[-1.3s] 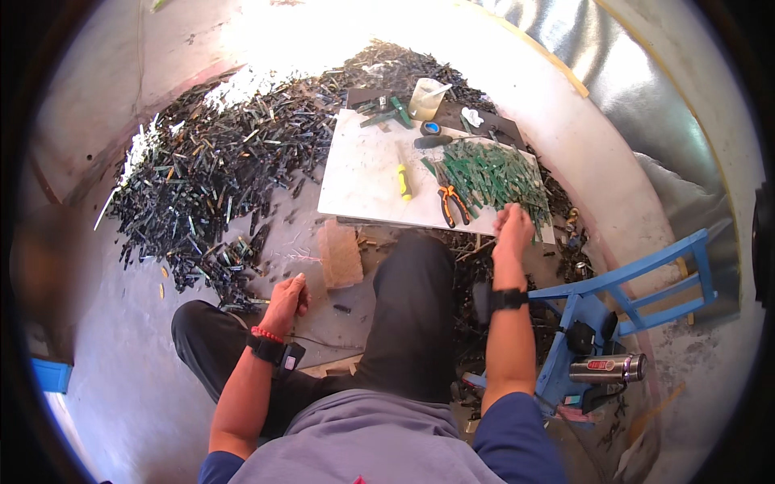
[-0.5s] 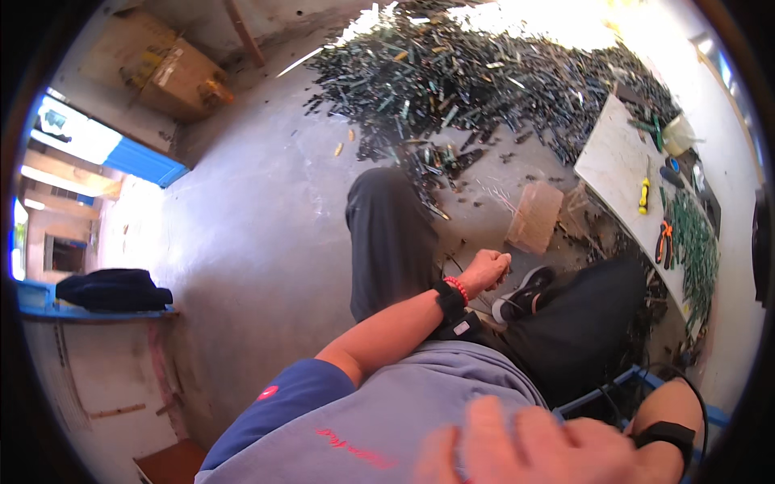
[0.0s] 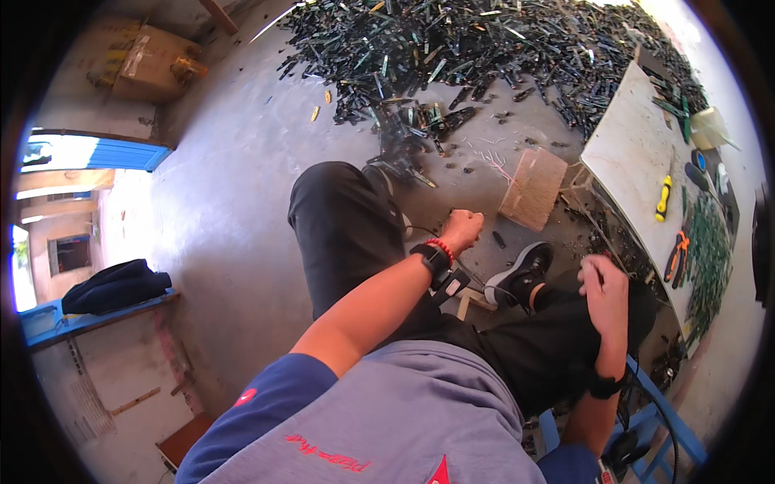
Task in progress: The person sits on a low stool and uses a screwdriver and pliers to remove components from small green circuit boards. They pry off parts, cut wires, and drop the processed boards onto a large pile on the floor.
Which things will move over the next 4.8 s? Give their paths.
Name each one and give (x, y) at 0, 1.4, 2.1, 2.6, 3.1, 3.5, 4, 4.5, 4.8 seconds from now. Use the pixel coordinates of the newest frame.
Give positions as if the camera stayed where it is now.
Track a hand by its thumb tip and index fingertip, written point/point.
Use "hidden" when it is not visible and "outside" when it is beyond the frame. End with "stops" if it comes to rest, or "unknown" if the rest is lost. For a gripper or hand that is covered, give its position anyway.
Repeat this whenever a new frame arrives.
narrow green circuit board with black casing: (423, 178) (414, 192) (479, 193) (515, 232) (536, 245) (524, 259) (531, 269) (535, 267) (538, 268)
left hand: (476, 215)/(475, 232) (424, 194)/(426, 209) (486, 196)/(491, 213) (518, 242)/(528, 261) (512, 234)/(512, 266) (498, 213)/(507, 248) (509, 229)/(510, 260) (509, 222)/(516, 261) (513, 227)/(519, 264)
right hand: (585, 267)/(583, 265) (549, 285)/(547, 283) (539, 262)/(543, 255) (513, 268)/(522, 242) (554, 266)/(546, 254) (551, 277)/(544, 267) (561, 279)/(547, 269) (569, 277)/(557, 269) (572, 276)/(560, 268)

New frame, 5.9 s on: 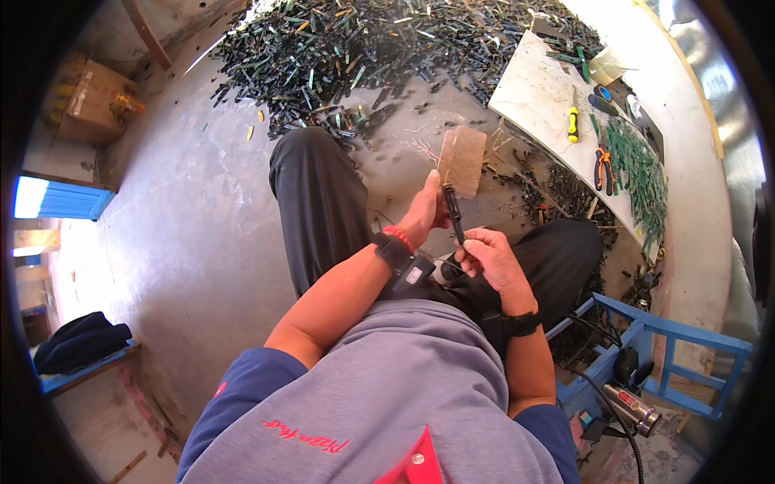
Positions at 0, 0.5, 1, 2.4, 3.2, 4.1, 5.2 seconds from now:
needle-nose pliers with orange and black handles: (603, 162) (603, 162) (603, 162) (476, 239) (469, 238) (477, 249) (467, 246)
left hand: (435, 174)/(452, 202) (444, 181)/(457, 210) (444, 182)/(448, 215) (461, 184)/(460, 218) (466, 191)/(459, 226) stops
right hand: (468, 241)/(459, 244) (454, 235)/(447, 237) (528, 188)/(528, 187) (483, 287)/(467, 267) (477, 270)/(457, 260) (479, 264)/(456, 257) (465, 264)/(445, 256)

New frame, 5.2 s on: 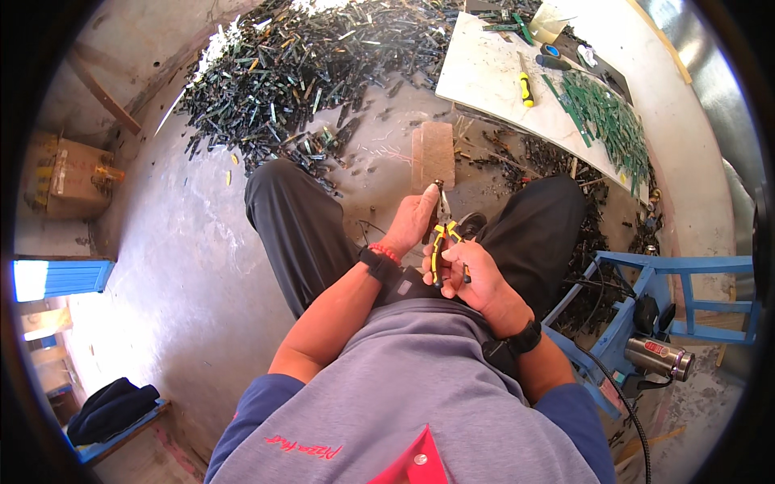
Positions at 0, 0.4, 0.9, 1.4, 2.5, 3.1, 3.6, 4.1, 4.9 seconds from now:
needle-nose pliers with orange and black handles: (446, 235) (445, 233) (443, 230) (442, 228) (438, 225) (439, 224) (477, 224) (472, 185) (474, 187)
left hand: (433, 187)/(436, 219) (429, 186)/(437, 218) (429, 182)/(442, 218) (427, 180)/(442, 217) (423, 180)/(440, 214) (425, 179)/(439, 215) (417, 176)/(429, 214) (428, 183)/(442, 217) (442, 192)/(445, 228)
right hand: (449, 253)/(428, 250) (452, 250)/(425, 245) (453, 244)/(423, 238) (451, 244)/(420, 238) (451, 241)/(414, 235) (451, 239)/(417, 234) (467, 246)/(461, 238) (451, 198)/(451, 190) (455, 200)/(453, 195)

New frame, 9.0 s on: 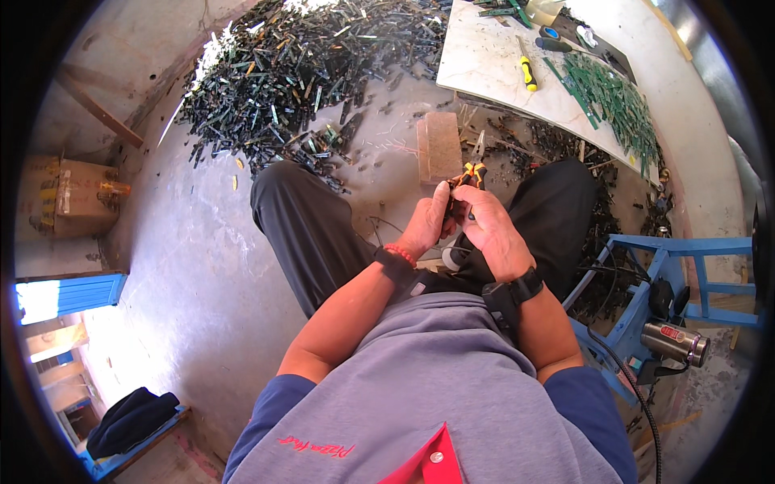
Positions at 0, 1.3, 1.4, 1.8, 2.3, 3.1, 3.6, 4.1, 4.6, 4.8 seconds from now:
narrow green circuit board with black casing: (449, 206) (444, 208) (444, 209) (447, 208) (450, 204) (447, 194) (447, 191) (444, 188) (442, 183) (443, 192)
needle-nose pliers with orange and black handles: (473, 173) (473, 236) (473, 236) (476, 237) (479, 234) (468, 226) (464, 227) (477, 216) (491, 206) (479, 227)
left hand: (441, 182)/(461, 216) (439, 178)/(442, 227) (441, 179)/(442, 228) (445, 183)/(441, 229) (447, 184)/(441, 227) (440, 181)/(431, 220) (440, 181)/(430, 220) (436, 182)/(426, 216) (412, 171)/(422, 201) (411, 165)/(425, 197)
right hand: (457, 190)/(454, 189) (478, 253)/(465, 258) (478, 252)/(464, 259) (481, 249)/(466, 260) (483, 246)/(474, 259) (472, 226)/(458, 245) (470, 227)/(452, 239) (482, 234)/(492, 221) (492, 224)/(490, 226) (490, 240)/(477, 247)

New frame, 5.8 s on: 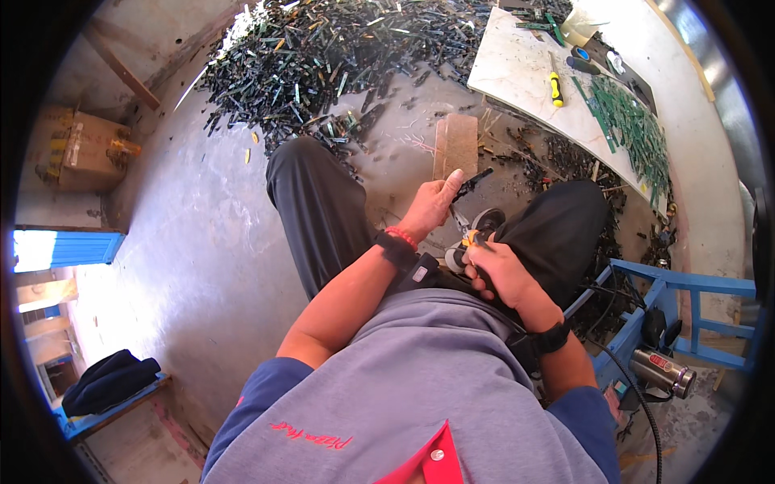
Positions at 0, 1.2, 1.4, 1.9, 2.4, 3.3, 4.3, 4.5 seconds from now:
narrow green circuit board with black casing: (469, 185) (454, 196) (463, 184) (457, 196) (464, 186) (457, 202) (455, 221) (452, 221)
needle-nose pliers with orange and black handles: (472, 240) (473, 222) (484, 215) (499, 215) (501, 217) (472, 241) (476, 224) (473, 222)
left hand: (457, 172)/(455, 203) (448, 168)/(464, 197) (460, 175)/(460, 211) (455, 182)/(455, 215) (446, 173)/(448, 201) (463, 185)/(466, 210) (457, 181)/(465, 216) (446, 180)/(456, 209)
right hand: (469, 250)/(468, 259) (486, 222)/(463, 235) (488, 222)/(476, 237) (504, 232)/(515, 219) (500, 230)/(498, 241) (487, 240)/(469, 260) (479, 232)/(460, 234) (472, 244)/(463, 234)

